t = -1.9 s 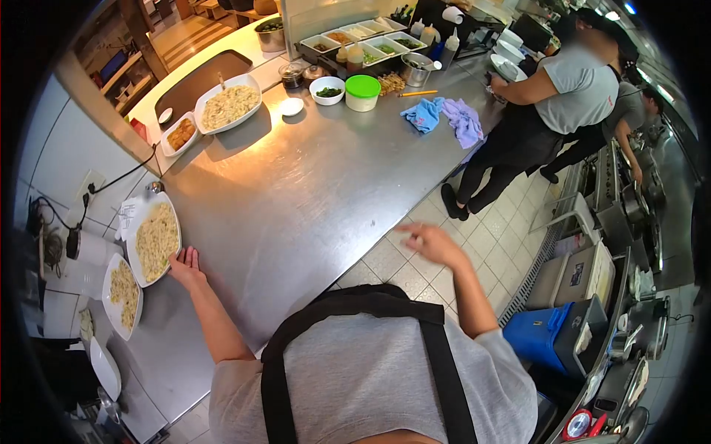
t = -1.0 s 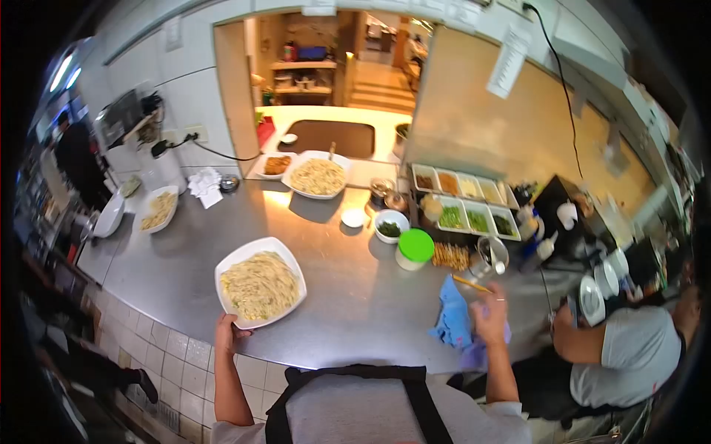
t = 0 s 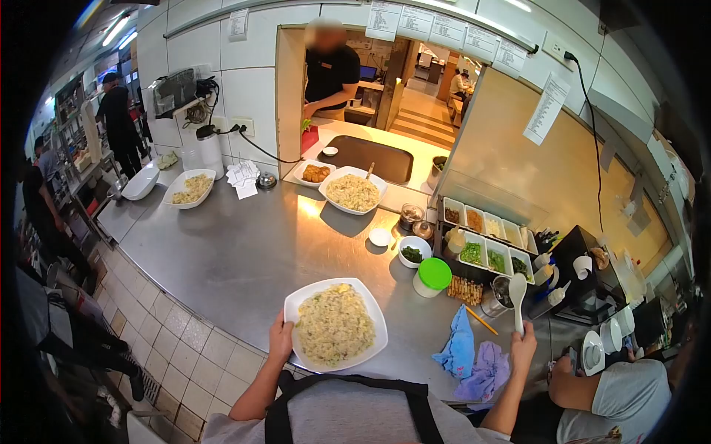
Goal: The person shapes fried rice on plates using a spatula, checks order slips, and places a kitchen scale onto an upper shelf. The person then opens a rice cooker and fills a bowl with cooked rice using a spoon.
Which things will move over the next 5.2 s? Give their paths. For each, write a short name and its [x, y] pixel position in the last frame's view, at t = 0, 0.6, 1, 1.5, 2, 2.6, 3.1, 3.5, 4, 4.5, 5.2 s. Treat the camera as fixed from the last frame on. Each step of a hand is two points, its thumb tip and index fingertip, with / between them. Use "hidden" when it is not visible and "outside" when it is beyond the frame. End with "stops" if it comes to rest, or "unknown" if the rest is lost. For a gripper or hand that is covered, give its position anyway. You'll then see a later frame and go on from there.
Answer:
large white plate of fried rice: [336, 324] [352, 331] [350, 332] [353, 333] [353, 333] [275, 280] [234, 223] [225, 204] stops
white plastic spatula: [518, 299] [400, 311] [357, 309] [390, 325] [390, 349] [511, 283] [506, 295] stops
left hand: [290, 324]/[291, 307] [309, 331]/[303, 313] [309, 330]/[303, 311] [306, 314]/[307, 304] [306, 313]/[312, 312] [233, 280]/[235, 277] [202, 248]/[201, 245] [230, 293]/[231, 291] [252, 294]/[256, 293] [228, 229]/[239, 237] [221, 253]/[224, 250]
right hand: [516, 335]/[518, 325] [416, 336]/[418, 323] [385, 327]/[377, 316] [421, 343]/[415, 332] [426, 361]/[417, 351] [516, 311]/[519, 297] [516, 286]/[524, 274] [408, 338]/[405, 330] [362, 331]/[359, 322] [370, 318]/[374, 308] [372, 317]/[376, 306]

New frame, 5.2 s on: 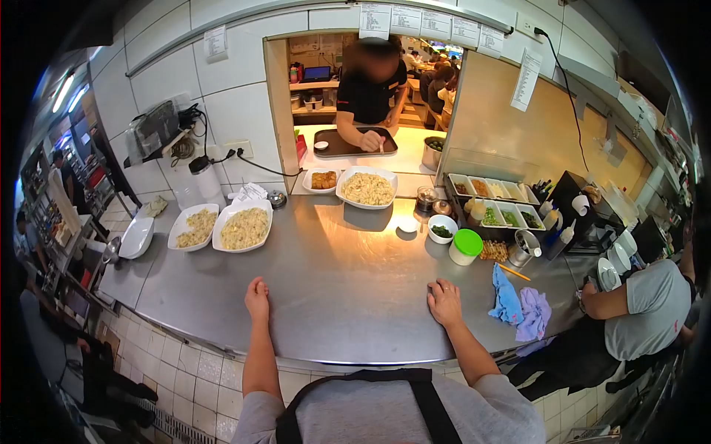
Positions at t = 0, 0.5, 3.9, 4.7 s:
left hand: [260, 283]/[261, 279] [322, 398]/[328, 398] unknown
right hand: [431, 296]/[432, 285] [434, 323]/[436, 309] unknown

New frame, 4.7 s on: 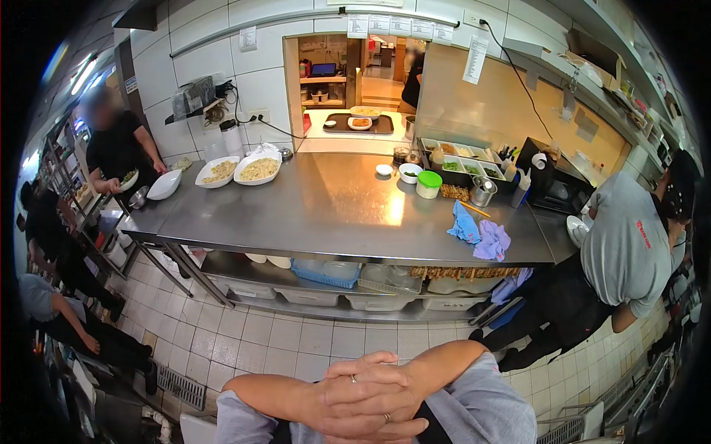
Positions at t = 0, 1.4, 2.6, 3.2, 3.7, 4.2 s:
left hand: [303, 418]/[314, 428] [332, 400]/[336, 404] outside outside outside unknown
right hand: [400, 363]/[419, 378] [404, 367]/[407, 379] [360, 420]/[350, 434] [327, 411]/[336, 428] outside unknown

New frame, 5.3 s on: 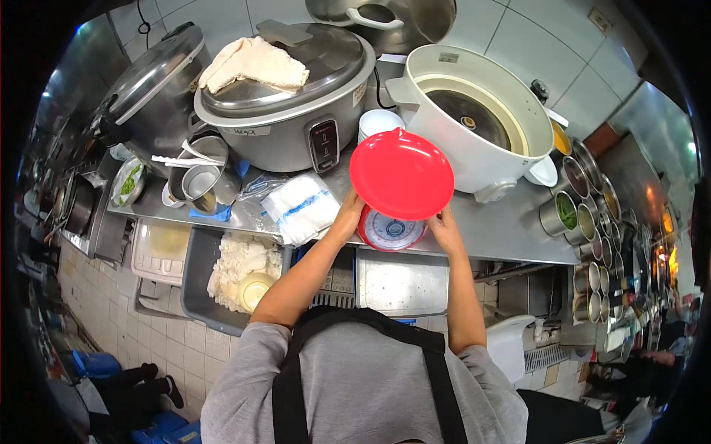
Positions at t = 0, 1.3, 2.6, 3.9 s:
red kitchen scale: [398, 192] [140, 355] hidden hidden
left hand: [366, 191]/[366, 182] [138, 401]/[137, 383] unknown
right hand: [421, 213]/[432, 193] [172, 352]/[170, 331] [87, 419]/[90, 421] unknown

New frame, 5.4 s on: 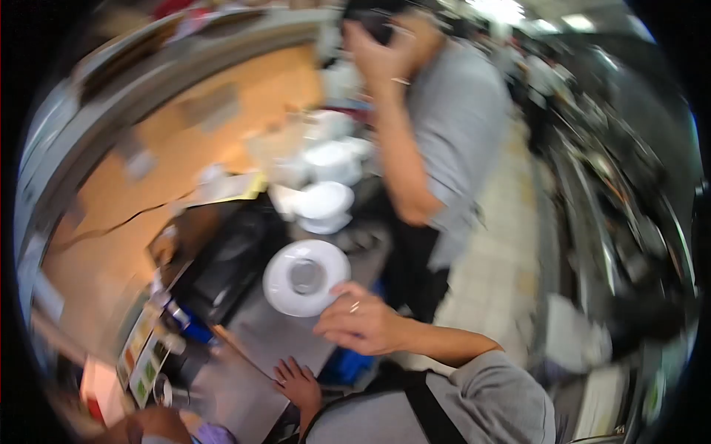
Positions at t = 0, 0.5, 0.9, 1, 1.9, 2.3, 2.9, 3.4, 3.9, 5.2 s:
small white bowl: hidden hidden hidden hidden hidden hidden hidden hidden [644, 412] [649, 387]
left hand: [304, 370]/[287, 361] [445, 384]/[439, 368] [592, 428]/[597, 426] [603, 433]/[607, 432] unknown
right hand: [336, 334]/[327, 326] [510, 433]/[512, 428] outside outside unknown

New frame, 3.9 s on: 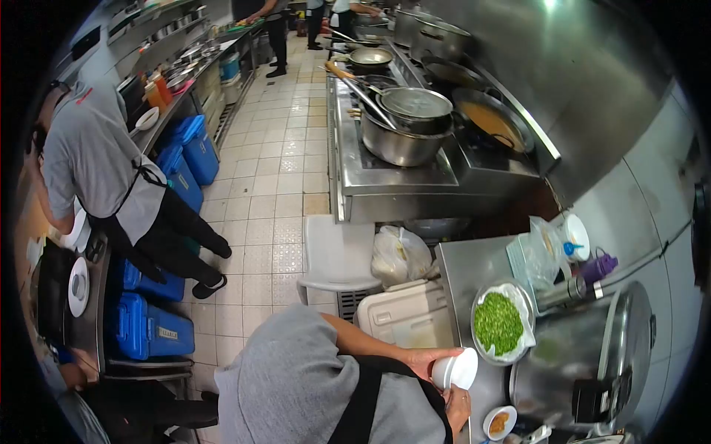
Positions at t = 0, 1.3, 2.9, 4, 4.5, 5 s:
small white bowl: [463, 367] [507, 385] [497, 385] stops
small white bowl: [448, 371] [447, 325] hidden [651, 334] [651, 329] [652, 323]
white rice spoon: [533, 442] [533, 442] [533, 442] hidden hidden [619, 432]
left hand: [460, 350]/[469, 366] [445, 290]/[460, 313] unknown
right hand: [447, 391]/[451, 387] [501, 401]/[509, 395] unknown

